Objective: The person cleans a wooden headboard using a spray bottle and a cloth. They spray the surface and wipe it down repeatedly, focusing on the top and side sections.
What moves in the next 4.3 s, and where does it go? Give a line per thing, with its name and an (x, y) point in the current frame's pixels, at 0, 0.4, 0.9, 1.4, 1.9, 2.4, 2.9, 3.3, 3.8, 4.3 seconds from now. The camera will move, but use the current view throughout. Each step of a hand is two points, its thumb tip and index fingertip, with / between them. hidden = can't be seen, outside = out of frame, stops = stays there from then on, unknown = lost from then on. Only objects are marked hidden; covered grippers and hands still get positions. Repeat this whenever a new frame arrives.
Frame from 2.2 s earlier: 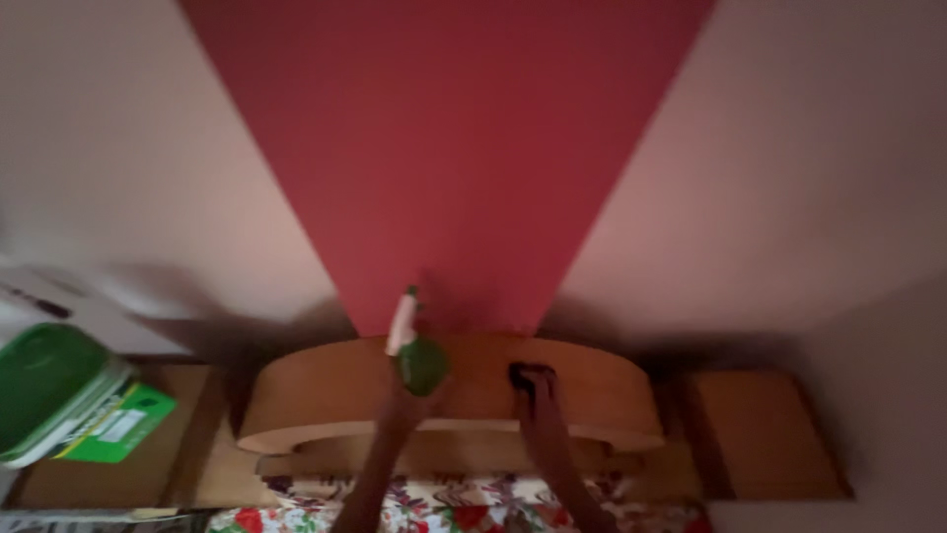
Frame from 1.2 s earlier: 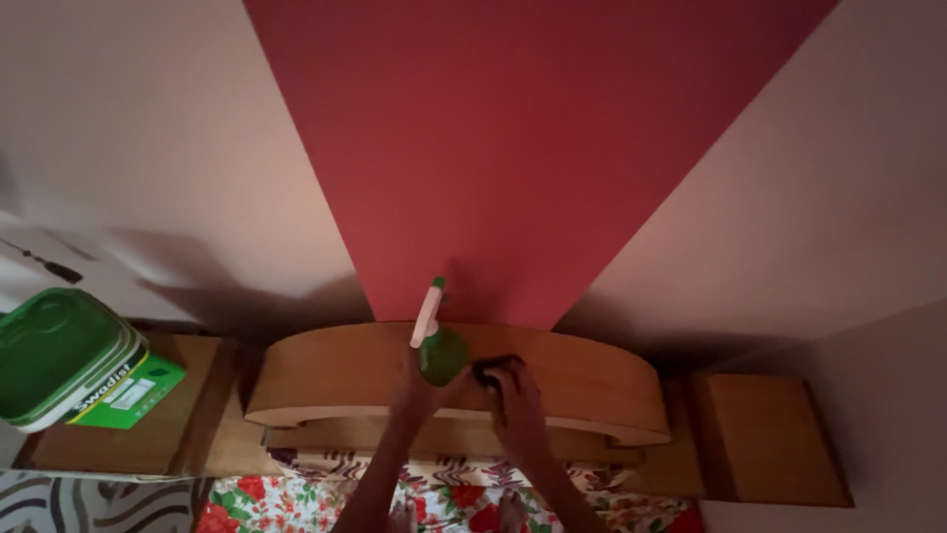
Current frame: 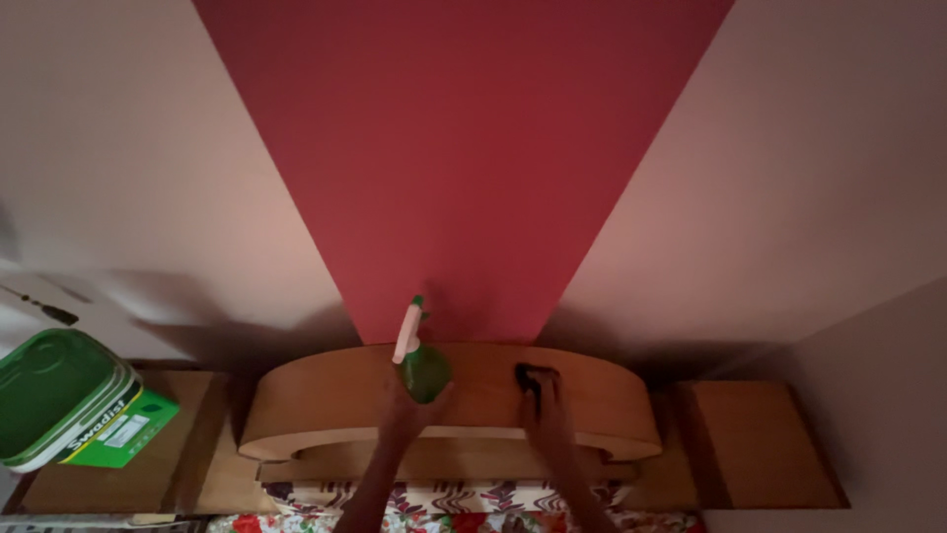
dark cleaning cloth: (534, 379) (480, 366) (502, 390) (508, 356) (473, 379) (509, 394) (523, 371) (474, 380) (535, 385) (536, 385)
right hand: (530, 389)/(533, 372) (481, 383)/(479, 364) (496, 409)/(498, 387) (506, 370)/(506, 352) (465, 396)/(462, 378) (504, 410)/(507, 389) (521, 382)/(523, 365) (471, 397)/(468, 379) (530, 397)/(536, 380) (529, 392)/(537, 374)

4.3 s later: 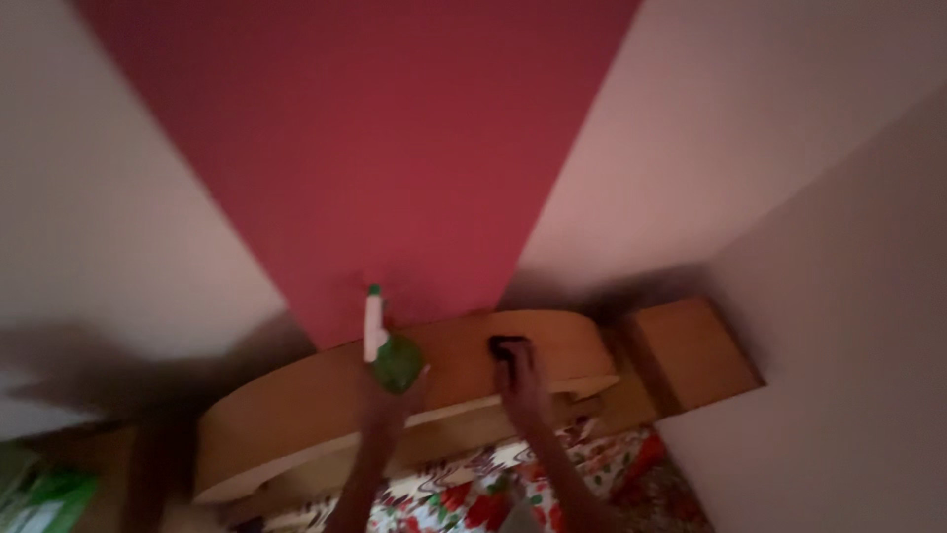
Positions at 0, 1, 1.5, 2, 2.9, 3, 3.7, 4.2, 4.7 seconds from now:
green spray bottle with white trigger head: (391, 354) (465, 336) (475, 333) (482, 331) (476, 333) (474, 335) (479, 332) (471, 335) (479, 331)
dark cleaning cloth: (507, 349) (580, 329) (527, 322) (553, 361) (526, 353) (514, 341) (525, 351) (566, 330) (524, 315)
left hand: (426, 372)/(380, 351) (495, 350)/(449, 337) (503, 345)/(456, 324) (506, 340)/(462, 321) (500, 346)/(457, 326) (501, 346)/(458, 332) (505, 345)/(458, 321) (499, 348)/(450, 331) (506, 344)/(459, 321)
right hand: (503, 357)/(506, 339) (578, 337)/(581, 319) (535, 333)/(528, 314) (558, 377)/(550, 356) (534, 373)/(524, 358) (525, 353)/(515, 340) (531, 365)/(523, 348) (568, 337)/(564, 320) (530, 323)/(523, 306)

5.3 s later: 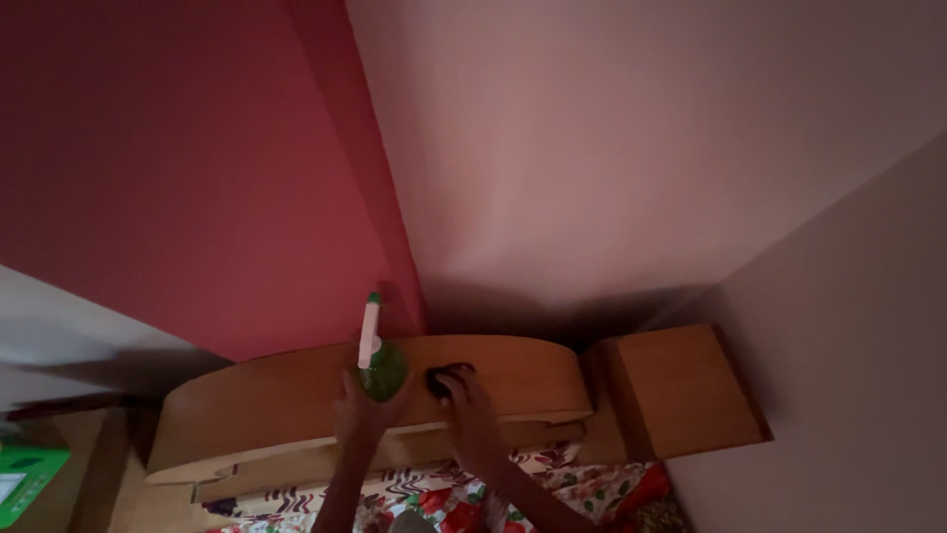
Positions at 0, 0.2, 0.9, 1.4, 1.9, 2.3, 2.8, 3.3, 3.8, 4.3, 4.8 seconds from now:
dark cleaning cloth: (447, 381) (427, 353) (449, 392) (463, 343) (453, 388) (466, 336) (466, 389) (480, 336) (444, 399) (469, 335) (441, 389)
right hand: (445, 400)/(445, 378) (431, 364)/(428, 343) (448, 410)/(448, 391) (465, 354)/(464, 334) (450, 408)/(453, 385) (469, 355)/(470, 335) (466, 408)/(466, 383) (479, 346)/(481, 324) (450, 425)/(443, 399) (471, 347)/(472, 326) (443, 410)/(441, 386)

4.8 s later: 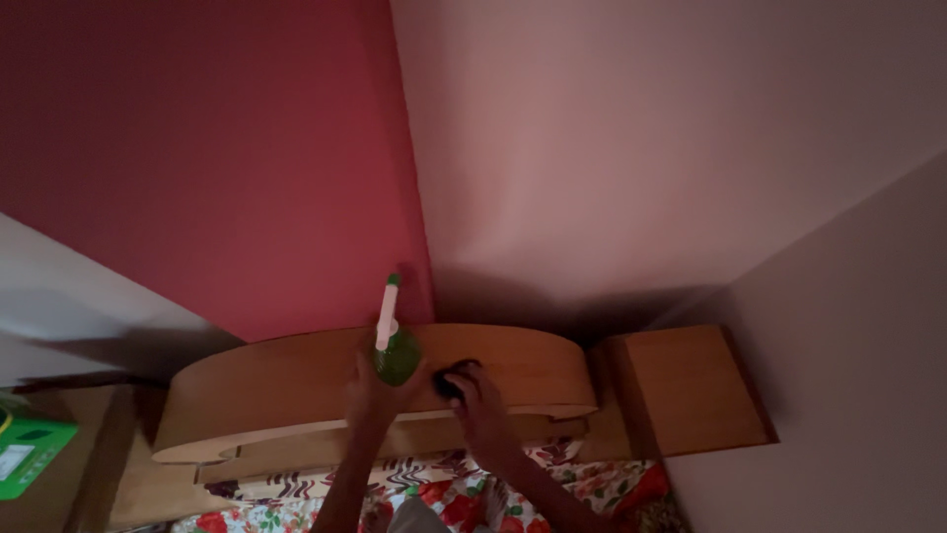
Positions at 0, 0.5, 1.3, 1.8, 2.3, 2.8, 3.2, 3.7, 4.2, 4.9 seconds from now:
dark cleaning cloth: (454, 379) (494, 336) (466, 328) (470, 373) (473, 336) (441, 375) (474, 330) (465, 377) (496, 336) (449, 338)
left hand: (423, 363)/(372, 331) (422, 361)/(372, 332) (423, 361)/(375, 335) (423, 361)/(373, 332) (423, 366)/(373, 337) (425, 364)/(372, 332) (425, 363)/(375, 331) (422, 363)/(371, 333) (423, 361)/(373, 333) (423, 363)/(374, 352)
right hand: (455, 400)/(454, 376) (495, 346)/(499, 325) (473, 342)/(472, 321) (465, 391)/(469, 368) (477, 347)/(478, 326) (440, 395)/(435, 371) (479, 340)/(477, 321) (468, 398)/(466, 374) (497, 345)/(501, 323) (455, 351)/(453, 329)

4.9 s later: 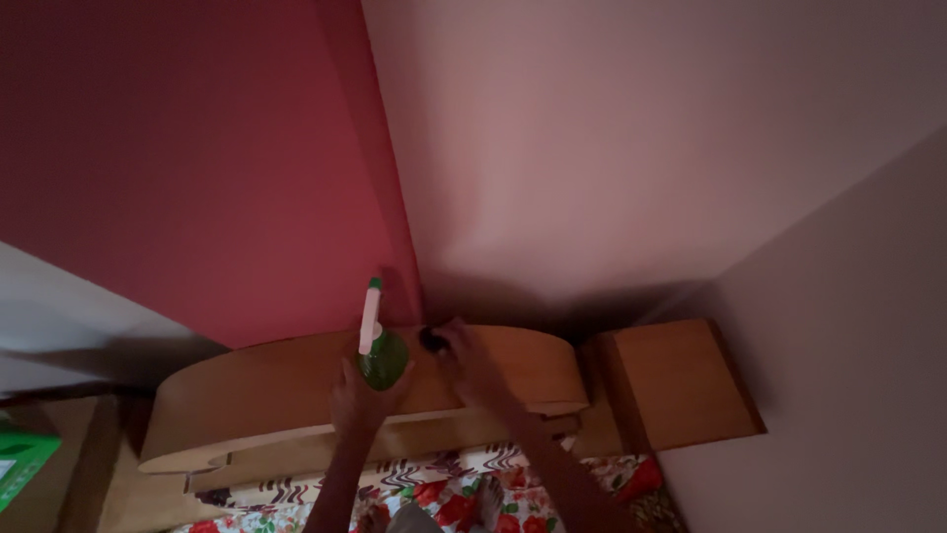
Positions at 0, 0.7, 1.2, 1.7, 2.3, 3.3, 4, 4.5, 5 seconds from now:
green spray bottle with white trigger head: (380, 349) (383, 349) (368, 356) (326, 389) (320, 388) (380, 380) (377, 375) (340, 369) (308, 360)
dark cleaning cloth: (435, 339) (452, 372) (461, 377) (453, 364) (439, 384) (516, 346) (479, 343) (425, 366) (470, 348)
left hand: (409, 364)/(360, 355) (410, 369)/(363, 352) (397, 374)/(354, 348) (351, 414)/(319, 367) (343, 413)/(318, 371) (397, 375)/(395, 342) (393, 374)/(395, 339) (371, 390)/(374, 352) (337, 372)/(336, 364)
right hand: (442, 352)/(439, 330) (467, 362)/(464, 363) (497, 371)/(470, 359) (479, 365)/(465, 340) (460, 378)/(456, 328) (564, 336)/(551, 283) (520, 331)/(508, 282) (415, 380)/(429, 344) (457, 355)/(468, 335)

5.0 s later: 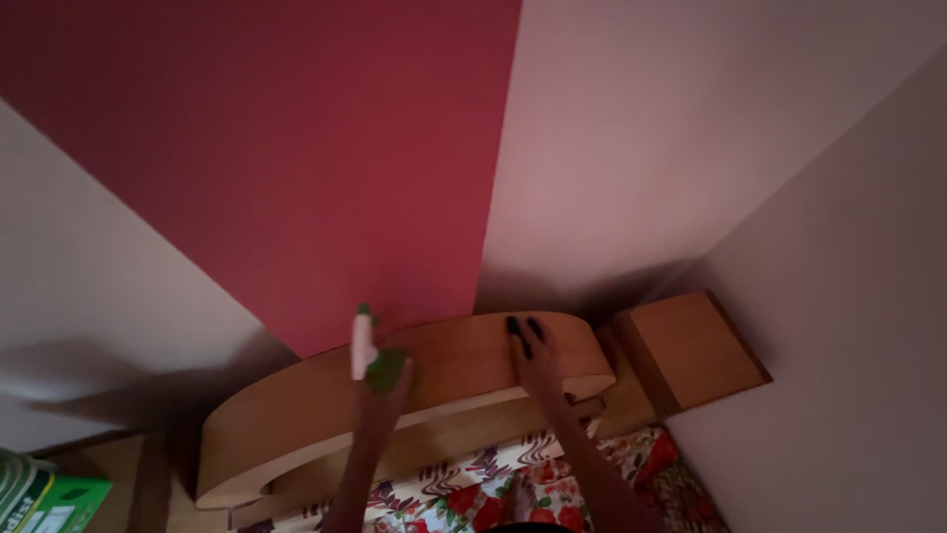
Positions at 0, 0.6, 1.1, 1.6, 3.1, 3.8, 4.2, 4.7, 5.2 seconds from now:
dark cleaning cloth: (524, 332) (456, 334) (477, 381) (508, 342) (498, 338) (489, 336) (463, 366) (426, 364) (418, 364)
left hand: (408, 367)/(401, 362) (400, 381)/(366, 361) (402, 382)/(376, 364) (399, 379)/(367, 360) (399, 381)/(358, 366) (402, 381)/(359, 361) (402, 376)/(379, 362) (408, 382)/(387, 359) (407, 385)/(397, 370)
right hand: (513, 339)/(520, 320) (457, 354)/(447, 334) (457, 407)/(461, 386) (505, 341)/(505, 326) (486, 351)/(494, 324) (474, 353)/(492, 323) (458, 396)/(470, 355) (417, 378)/(419, 348) (409, 387)/(410, 355)

